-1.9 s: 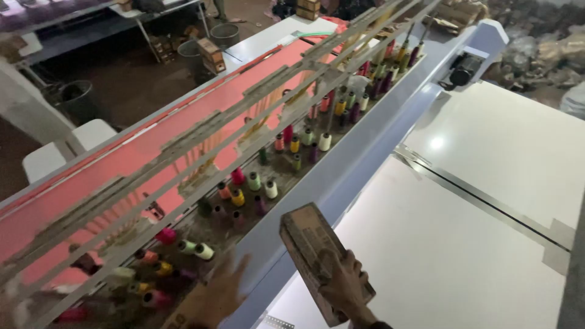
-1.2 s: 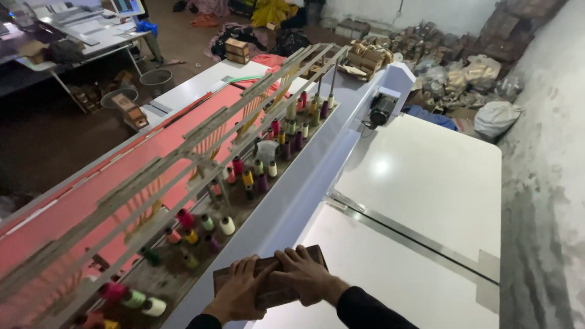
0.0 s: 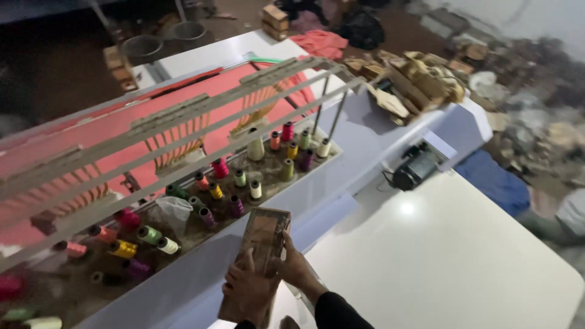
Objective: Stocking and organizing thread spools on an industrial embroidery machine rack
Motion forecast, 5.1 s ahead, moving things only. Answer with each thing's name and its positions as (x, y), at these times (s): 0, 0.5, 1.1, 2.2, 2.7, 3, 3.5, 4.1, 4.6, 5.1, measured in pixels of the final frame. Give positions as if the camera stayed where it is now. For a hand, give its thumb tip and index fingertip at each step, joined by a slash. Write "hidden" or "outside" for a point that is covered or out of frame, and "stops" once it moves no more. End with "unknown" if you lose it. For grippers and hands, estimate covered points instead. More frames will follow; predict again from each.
cardboard box of green spools: (257, 263) (267, 249) (281, 216) (287, 227) (259, 254) (258, 256) (254, 252) (257, 246) stops
dark green thread spool: hidden hidden hidden hidden hidden hidden hidden (268, 208) (316, 168) (321, 172)
left hand: (284, 268)/(247, 248) (294, 259)/(273, 276) (296, 211)/(283, 233) (249, 243)/(230, 246) (192, 292)/(176, 295) (206, 276)/(197, 278) (243, 235)/(236, 236) (278, 204)/(265, 208) (266, 216)/(272, 229) (323, 194)/(311, 179)
right hand: (276, 261)/(284, 230) (273, 245)/(268, 224) (265, 213)/(256, 213) (300, 202)/(293, 180) (289, 208)/(291, 188) (289, 221)/(295, 231) (287, 225)/(290, 226) (283, 211)/(264, 193) (317, 158)/(304, 175) (322, 163)/(306, 180)

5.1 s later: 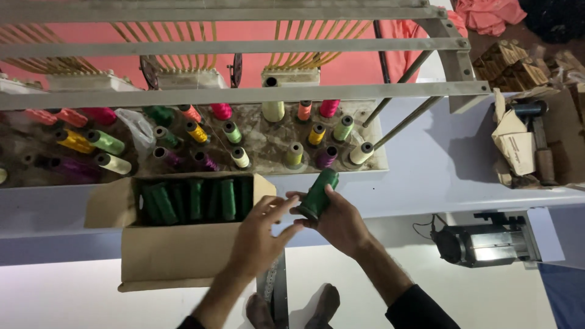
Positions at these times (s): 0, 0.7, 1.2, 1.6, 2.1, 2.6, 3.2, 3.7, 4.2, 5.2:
dark green thread spool: (317, 195) (309, 207) (335, 205) (331, 206) (337, 208) (308, 224) (274, 181) (313, 168) (327, 157) (327, 157)
purple thread spool: (326, 157) (326, 157) (326, 157) (326, 157) (326, 157) (326, 157) (326, 157) (370, 175) (348, 209) (347, 230)
left hand: (301, 225)/(299, 196) (302, 231)/(305, 206) (254, 202)/(263, 208) (318, 232)/(310, 220) (272, 214)/(278, 217) (318, 215)/(307, 232) (278, 178)/(272, 189) (319, 177)/(310, 161) (310, 180)/(316, 188) (291, 164)/(300, 172)
right hand: (326, 185)/(293, 192) (300, 220)/(310, 194) (334, 209)/(331, 189) (324, 217)/(329, 188) (348, 205)/(319, 206) (301, 244)/(310, 230) (316, 184)/(317, 163) (364, 182)/(368, 167) (347, 211)/(350, 195) (344, 240)/(335, 217)

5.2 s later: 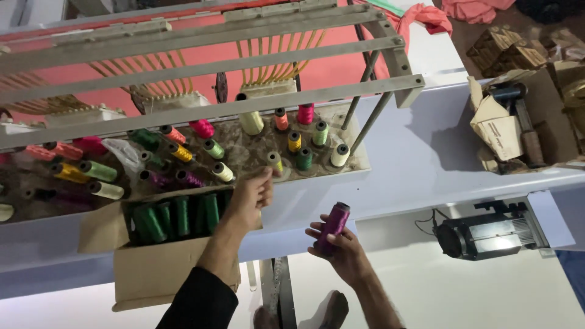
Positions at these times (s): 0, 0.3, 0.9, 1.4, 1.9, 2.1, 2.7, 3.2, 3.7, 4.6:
purple thread spool: (333, 228) (318, 229) (307, 232) (320, 244) (328, 247) (293, 263) (380, 219) (277, 138) (357, 137) (375, 146)
left hand: (270, 169)/(279, 176) (279, 220)/(289, 228) (273, 263)/(278, 252) (277, 172)/(284, 173) (268, 187)/(277, 194) (297, 195)/(312, 202) (252, 164)/(263, 179) (267, 166)/(266, 168) (258, 149)/(261, 174) (253, 147)/(263, 155)
right hand: (328, 238)/(321, 217) (312, 231)/(304, 222) (300, 232)/(292, 224) (310, 264)/(315, 237) (329, 272)/(324, 240) (295, 284)/(285, 255) (406, 206)/(397, 219) (283, 144)/(307, 113) (391, 124)/(404, 118) (408, 144)/(411, 148)

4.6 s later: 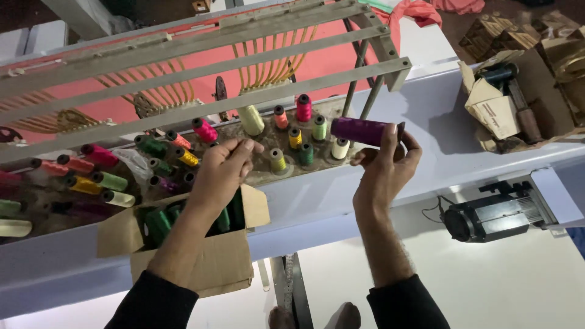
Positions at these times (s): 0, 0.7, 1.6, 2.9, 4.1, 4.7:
purple thread spool: (366, 132) (389, 164) (285, 172) (383, 253) (409, 246) (388, 264)
left hand: (251, 143)/(261, 150) (245, 137)/(257, 146) (287, 154)/(296, 161) (242, 158)/(252, 163) (222, 181)/(230, 191) (304, 243)/(299, 223)
right hand: (396, 126)/(401, 132) (416, 163)/(421, 168) (294, 141)/(305, 141) (358, 220)/(351, 206) (380, 222)/(379, 217) (362, 241)/(367, 247)

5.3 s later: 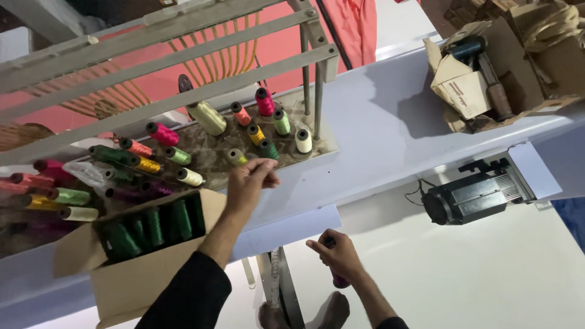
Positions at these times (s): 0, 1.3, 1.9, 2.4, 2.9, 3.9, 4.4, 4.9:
cardboard box of green spools: (149, 256) (149, 256) (149, 256) (149, 256) (134, 264) (35, 284) outside outside
purple thread spool: (336, 265) (345, 273) (339, 201) (330, 177) (313, 180) stops
dark green thread spool: hidden hidden hidden hidden hidden (54, 270) (80, 240) (136, 240)
left hand: (271, 162)/(277, 163) (327, 242)/(316, 261) (322, 249)/(319, 231) (304, 285)/(302, 265) (185, 267)/(178, 250) (30, 310)/(39, 298) (40, 267)/(63, 254) (42, 262)/(55, 265)
right hand: (307, 241)/(322, 250) (340, 227)/(339, 244) (334, 191)/(339, 185) (325, 176)/(329, 161) (281, 178)/(284, 173) (44, 274)/(65, 256) (73, 224)/(76, 234) (135, 232)/(117, 233)

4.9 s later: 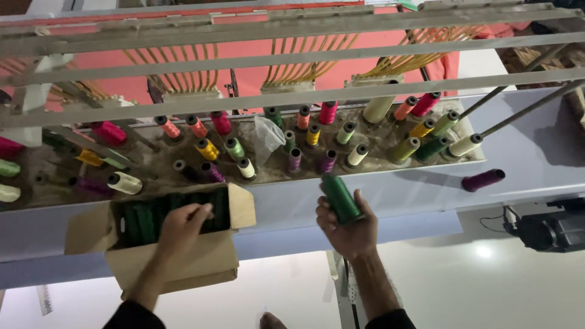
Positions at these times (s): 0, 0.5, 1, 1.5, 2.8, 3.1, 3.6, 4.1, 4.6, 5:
dark green thread spool: (341, 199) (304, 211) (268, 162) (285, 200) (333, 156) stops
purple thread spool: (327, 162) (327, 162) (327, 162) (334, 157) (358, 236) (382, 212) (385, 177) (419, 147) (324, 142) (328, 163)
left hand: (210, 206)/(210, 213) (287, 200)/(289, 218) (261, 159)/(272, 177) (292, 204)/(288, 206) (282, 169)/(288, 178) (278, 156)/(284, 168) (271, 151)/(277, 159) (280, 143)/(279, 153) (304, 172)/(306, 171) (327, 153)/(332, 154)
right hand: (356, 191)/(325, 189) (299, 212)/(303, 191) (314, 219)/(311, 218) (322, 177)/(322, 156) (362, 246)/(346, 215) (388, 228)/(374, 198) (389, 184)/(398, 172) (440, 138)/(458, 131) (315, 146)/(337, 120) (327, 193)/(319, 175)

